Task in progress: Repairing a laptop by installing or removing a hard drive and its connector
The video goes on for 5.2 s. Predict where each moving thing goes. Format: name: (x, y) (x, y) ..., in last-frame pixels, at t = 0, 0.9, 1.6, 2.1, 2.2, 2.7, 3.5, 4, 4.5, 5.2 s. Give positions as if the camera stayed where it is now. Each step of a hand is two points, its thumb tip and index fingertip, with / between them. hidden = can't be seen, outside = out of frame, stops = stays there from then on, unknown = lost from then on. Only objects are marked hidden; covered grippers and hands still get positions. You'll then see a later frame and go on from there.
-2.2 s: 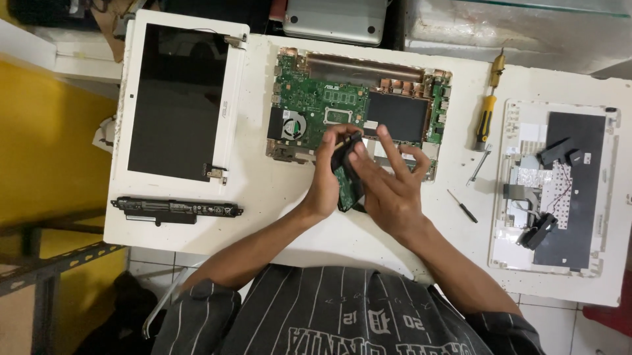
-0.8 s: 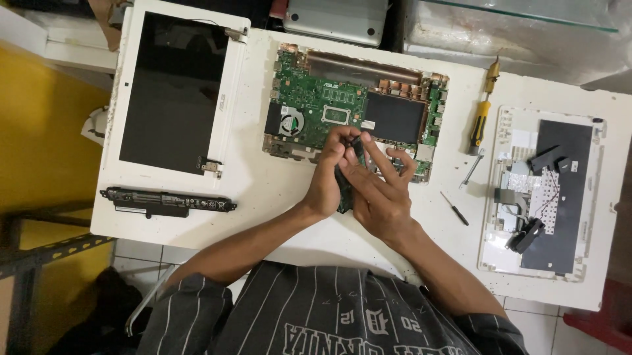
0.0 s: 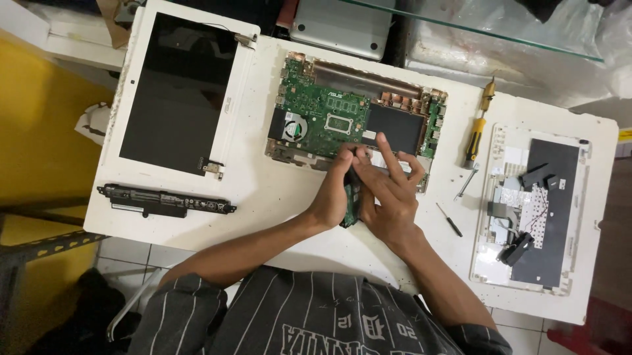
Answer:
hard drive with green circuit board: (352, 191) (349, 185) (353, 187) (316, 142) (317, 142) (350, 175) (342, 167) (358, 176) stops
black drive bracket: hidden hidden hidden (342, 172) (343, 173) (349, 174) (357, 176) (401, 156) (392, 159) (401, 164)
left hand: (345, 152)/(367, 153) (341, 143)/(361, 145) (346, 148)/(364, 148) (287, 101)/(326, 106) (288, 99)/(327, 106) (336, 130)/(354, 140) (319, 123)/(340, 132) (366, 135)/(356, 158) (365, 136)/(352, 160) (372, 138)/(357, 159)
right hand: (366, 171)/(351, 164) (364, 172)/(350, 161) (371, 165)/(357, 156) (357, 175)/(340, 168) (357, 175)/(342, 170) (375, 164)/(361, 154) (368, 171)/(352, 162) (407, 157)/(401, 146) (391, 164)/(382, 176) (393, 158)/(390, 166)

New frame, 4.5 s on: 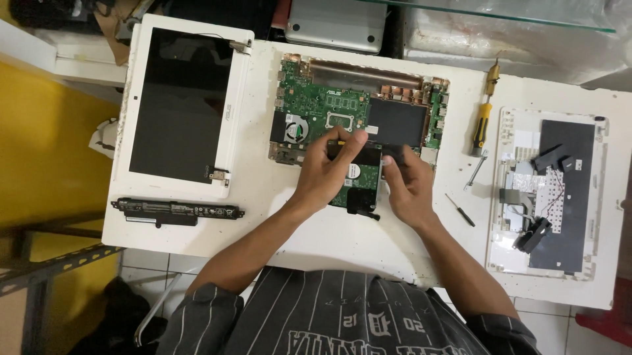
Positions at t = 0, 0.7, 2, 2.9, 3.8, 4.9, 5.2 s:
hard drive with green circuit board: (355, 175) (361, 174) (362, 160) (359, 164) (349, 151) stops
black drive bracket: (393, 154) (402, 158) (404, 155) (400, 157) (389, 162) (389, 165) (388, 168)
left hand: (361, 134)/(350, 159) (369, 135)/(357, 157) (377, 149)/(366, 138) (375, 153)/(359, 146) (359, 135)/(343, 134) stops
right hand: (392, 160)/(384, 172) (393, 153)/(392, 161) (401, 151)/(398, 156) (394, 155)/(393, 160) (383, 159)/(386, 165) (380, 161)/(384, 161) (380, 163)/(384, 166)

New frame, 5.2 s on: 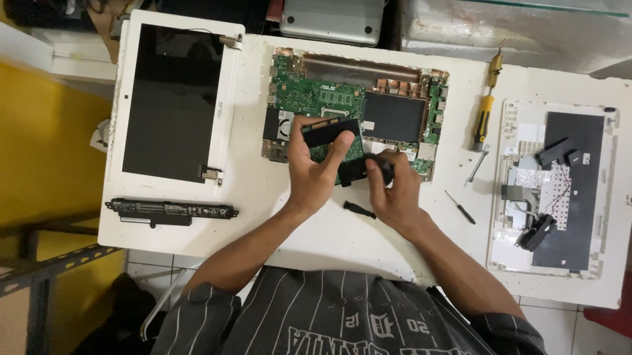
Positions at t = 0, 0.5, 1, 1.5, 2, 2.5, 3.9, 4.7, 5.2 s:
hard drive with green circuit board: (334, 150) (334, 144) (336, 148) (341, 152) (347, 154) (354, 158) (356, 160) (356, 165) (354, 166)
black drive bracket: (381, 167) (376, 160) (376, 157) (379, 158) (385, 155) (391, 154) (397, 156) (398, 160) (395, 165)
left hand: (348, 133)/(331, 131) (352, 130)/(334, 127) (353, 141)/(334, 131) (359, 145)/(342, 133) (362, 149)/(347, 136) (365, 153)/(353, 140) (370, 156)/(357, 143) (371, 161)/(357, 149) (368, 161)/(354, 148)
right hand: (372, 162)/(376, 165) (366, 159)/(368, 151) (369, 158)/(366, 155) (373, 155)/(369, 153) (379, 154)/(378, 150) (387, 153)/(386, 148) (390, 151)/(391, 146) (392, 153)/(391, 149) (386, 158)/(386, 153)

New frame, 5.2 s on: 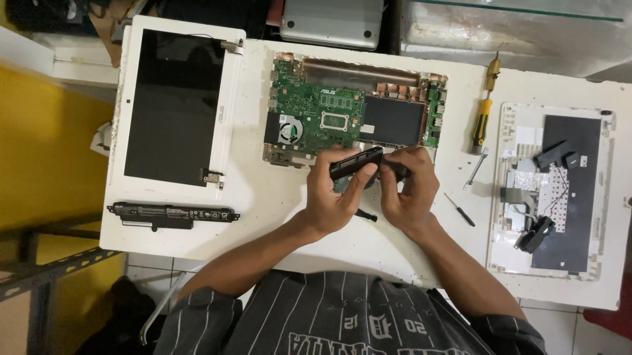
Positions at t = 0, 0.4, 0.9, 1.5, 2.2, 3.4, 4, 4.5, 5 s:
black drive bracket: (396, 170) (402, 169) (410, 160) (399, 163) (393, 165) (392, 165) (396, 154) (399, 151) (398, 157)
left hand: (370, 165)/(356, 153) (373, 168)/(361, 155) (380, 171)/(370, 156) (368, 160)/(355, 146) (364, 154)/(351, 141) (361, 152)/(346, 140) (363, 153)/(347, 139) (366, 155)/(350, 142) (365, 157)/(350, 144)
right hand: (387, 162)/(387, 157) (392, 163)/(392, 157) (402, 153)/(400, 145) (388, 160)/(390, 152) (383, 159)/(381, 152) (382, 161)/(381, 154) (382, 159)/(385, 150) (387, 155)/(387, 155) (387, 156)/(385, 159)

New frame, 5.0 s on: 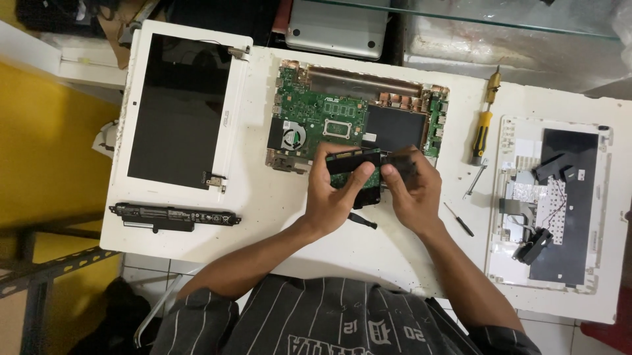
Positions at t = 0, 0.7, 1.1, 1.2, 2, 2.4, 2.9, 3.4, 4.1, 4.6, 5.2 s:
hard drive with green circuit board: (354, 175) (339, 166) (342, 169) (344, 170) (337, 166) (336, 168) (350, 172) (345, 165) (342, 162) (351, 170) (358, 175)
black drive bracket: (399, 166) (385, 179) (388, 177) (388, 178) (385, 176) (385, 178) (391, 176) (385, 177) (382, 179) (390, 176) (398, 174)
left hand: (367, 165)/(353, 153) (350, 154)/(336, 146) (357, 159)/(340, 150) (359, 162)/(343, 152) (351, 155)/(335, 145) (350, 156)/(334, 146) (364, 165)/(350, 153) (360, 154)/(347, 145) (357, 150)/(343, 143) (367, 158)/(352, 150) (371, 165)/(359, 155)
right hand: (389, 165)/(387, 168) (370, 173)/(380, 181) (375, 175)/(380, 164) (375, 177)/(377, 165) (377, 175)/(379, 171) (379, 176)/(378, 173) (386, 173)/(384, 174) (377, 176)/(379, 175) (374, 177)/(378, 172) (382, 173)/(384, 170) (391, 169)/(391, 166)

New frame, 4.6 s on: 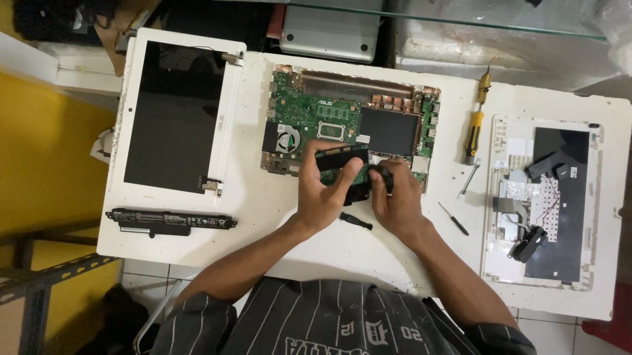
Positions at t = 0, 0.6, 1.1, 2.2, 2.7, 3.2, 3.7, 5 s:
left hand: (358, 159)/(343, 152) (362, 166)/(349, 156) (363, 168)/(349, 156) (365, 174)/(354, 162) (356, 161)/(341, 148) (354, 161)/(340, 151) (353, 161)/(338, 152) (348, 159)/(332, 148)
right hand: (375, 174)/(376, 171) (383, 170)/(383, 167) (383, 171)/(385, 167) (387, 170)/(388, 167) (370, 171)/(377, 174) (370, 169)/(374, 169) (369, 170)/(371, 168) (362, 174)/(364, 170)

